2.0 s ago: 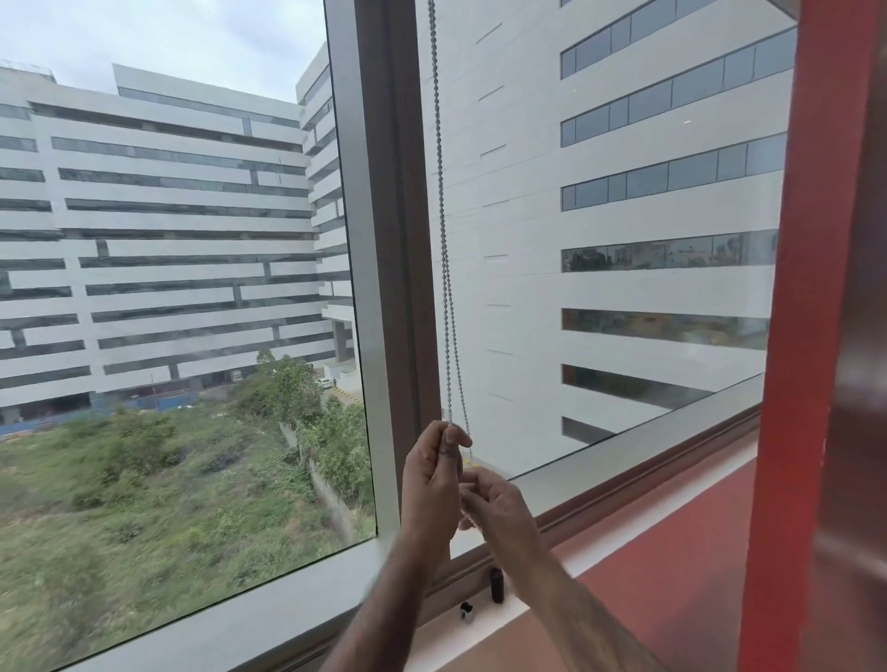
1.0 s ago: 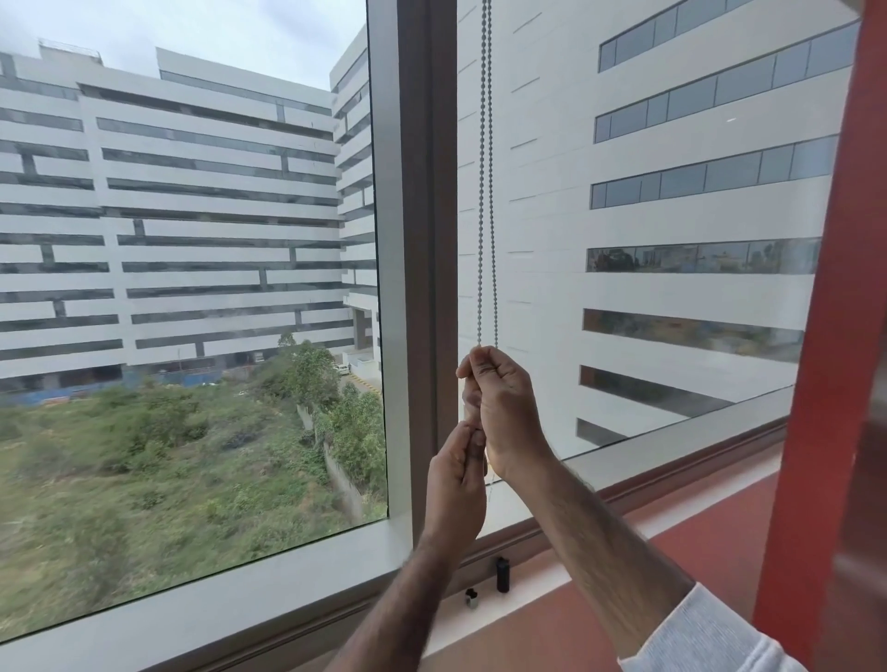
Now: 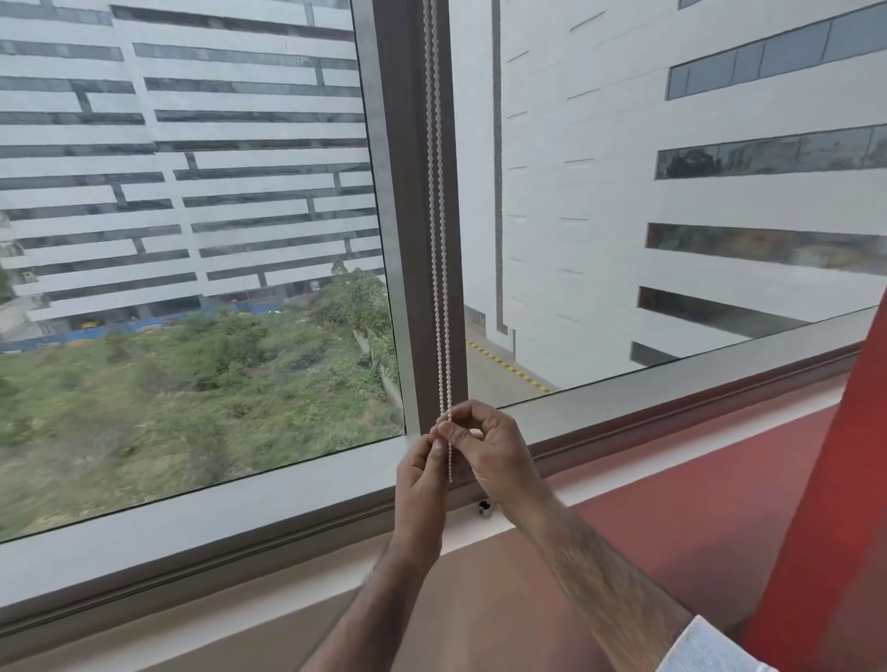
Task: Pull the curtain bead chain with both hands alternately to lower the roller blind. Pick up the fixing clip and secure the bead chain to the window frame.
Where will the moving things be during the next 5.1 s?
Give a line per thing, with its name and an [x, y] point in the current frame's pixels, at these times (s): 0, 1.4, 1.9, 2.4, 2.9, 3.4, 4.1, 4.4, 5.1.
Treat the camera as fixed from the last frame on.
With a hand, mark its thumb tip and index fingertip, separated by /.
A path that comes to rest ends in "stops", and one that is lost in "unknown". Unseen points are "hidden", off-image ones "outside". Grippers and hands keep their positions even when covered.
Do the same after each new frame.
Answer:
white bead chain: [439, 242] [423, 304] [423, 292] [426, 285] [417, 273] [414, 275] [419, 291] [421, 295] [406, 303]
small silver clip: [485, 509] [483, 503] [471, 498] [421, 448] [417, 459] [419, 467] hidden hidden [412, 467]
left hand: [447, 435]/[459, 436] [409, 441]/[417, 447] [414, 449]/[419, 467] [419, 452]/[415, 464] [411, 445]/[416, 448] [408, 453]/[419, 452] [423, 463]/[437, 453] [425, 464]/[439, 457] [413, 451]/[422, 458]
right hand: [440, 427]/[441, 432] [483, 502]/[485, 500] [473, 498]/[470, 497] [416, 453]/[424, 443] [415, 467]/[412, 456] [417, 478]/[412, 464] [420, 473]/[420, 461] [422, 473]/[437, 467] [522, 504]/[531, 499]

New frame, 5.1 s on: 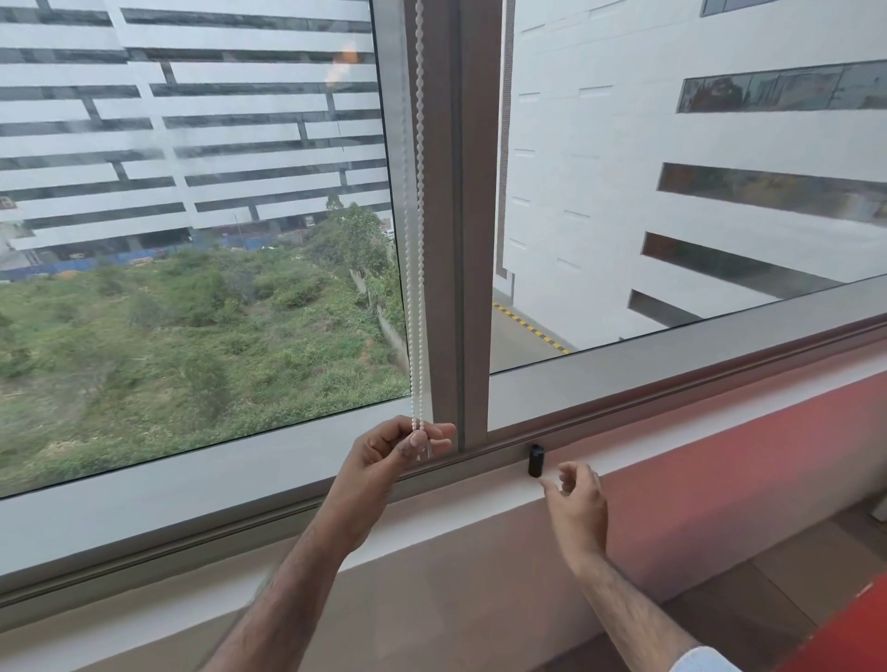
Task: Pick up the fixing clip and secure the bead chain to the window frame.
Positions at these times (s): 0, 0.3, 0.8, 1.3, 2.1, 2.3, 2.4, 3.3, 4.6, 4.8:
white bead chain: [420, 242] [415, 234] [401, 240] [397, 242] [429, 236] [424, 234] [420, 233] [433, 233] stops
small silver clip: [424, 450] [424, 448] [422, 448] [414, 447] [433, 449] [430, 447] [427, 446] [439, 441] stops
black cylindrical chain weight: [535, 461] [538, 458] [544, 457] [506, 479] [443, 494] [444, 493] [446, 493] [443, 469] [449, 470] [450, 466]
left hand: [426, 433]/[436, 441] [423, 434]/[434, 438] [420, 430]/[426, 443] [412, 428]/[417, 442] [427, 427]/[438, 439] [425, 425]/[438, 437] [422, 424]/[437, 434] [435, 420]/[451, 432] stops
right hand: [544, 482]/[555, 477] [530, 469]/[549, 465] [534, 466]/[546, 462] [505, 486]/[496, 477] [428, 506]/[443, 490] [432, 500]/[443, 484] [442, 491]/[440, 479] [422, 486]/[443, 475] [444, 472]/[443, 467] [441, 470]/[446, 465]

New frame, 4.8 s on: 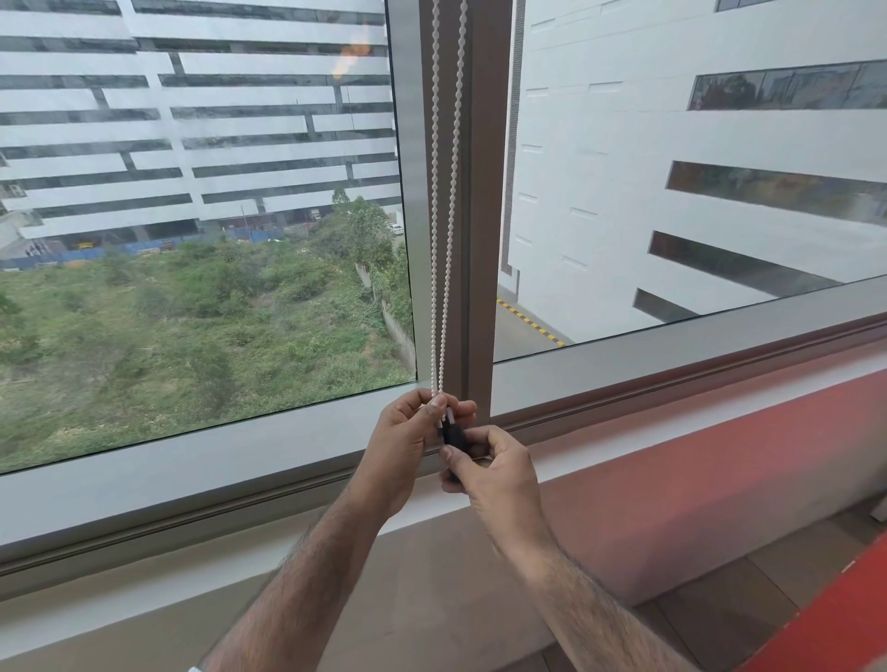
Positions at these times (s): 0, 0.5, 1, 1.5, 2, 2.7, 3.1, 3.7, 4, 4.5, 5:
small silver clip: [448, 417] [449, 416] [451, 420] [451, 418] [448, 412] [463, 428] [463, 422] [458, 418] [457, 418] [461, 421] [467, 426]
black cylindrical chain weight: [455, 442] [454, 441] [456, 445] [456, 440] [457, 435] [466, 452] [465, 448] [461, 445] [460, 445] [464, 451] [466, 457]
left hand: [443, 399]/[455, 408] [443, 398]/[456, 406] [445, 399]/[458, 407] [446, 397]/[461, 409] [441, 394]/[453, 402] [462, 411]/[463, 422] [454, 402]/[467, 410] [450, 397]/[460, 405] [450, 397]/[463, 406] [453, 400]/[463, 409] [462, 404]/[471, 420]
right hand: [446, 448]/[450, 443] [445, 448]/[447, 442] [455, 447]/[446, 440] [451, 445]/[448, 443] [451, 437]/[447, 437] [462, 455]/[456, 443] [459, 451]/[457, 441] [456, 448]/[452, 440] [457, 446]/[449, 440] [459, 446]/[453, 439] [450, 447]/[452, 444]

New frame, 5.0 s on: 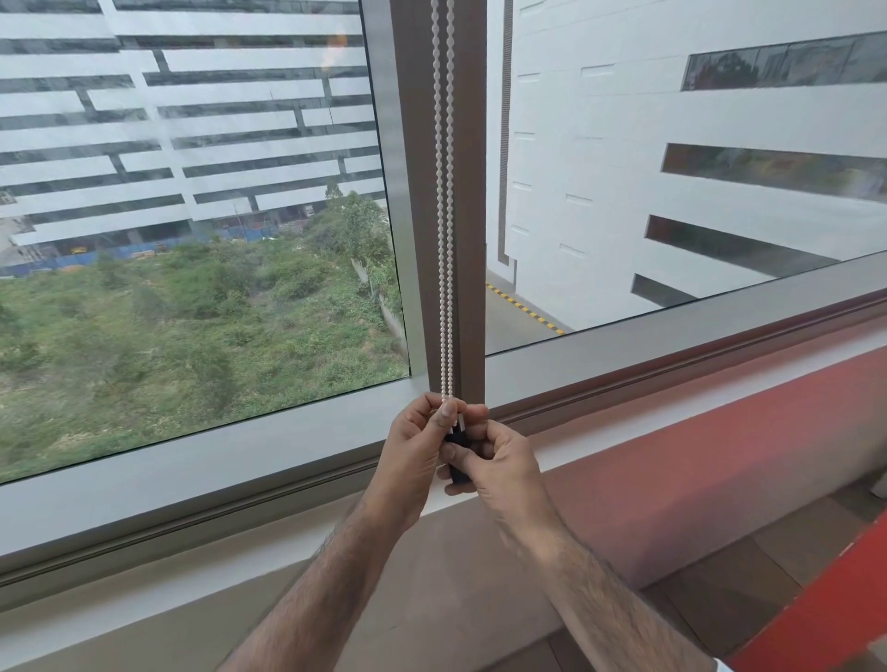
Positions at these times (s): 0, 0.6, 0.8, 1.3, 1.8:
white bead chain: [445, 222] [464, 226] [463, 228] [505, 239] [513, 209]
small silver clip: [459, 421] [473, 430] [477, 433] [487, 439] [486, 433]
black cylindrical chain weight: [459, 453] [467, 447] [472, 451] [487, 456] [483, 450]
left hand: [454, 400]/[463, 415] [469, 418]/[478, 423] [475, 423]/[485, 428] [497, 458]/[500, 445] [495, 453]/[502, 444]
right hand: [443, 443]/[444, 440] [450, 452]/[449, 454] [454, 455]/[453, 458] [478, 472]/[471, 458] [477, 471]/[468, 453]

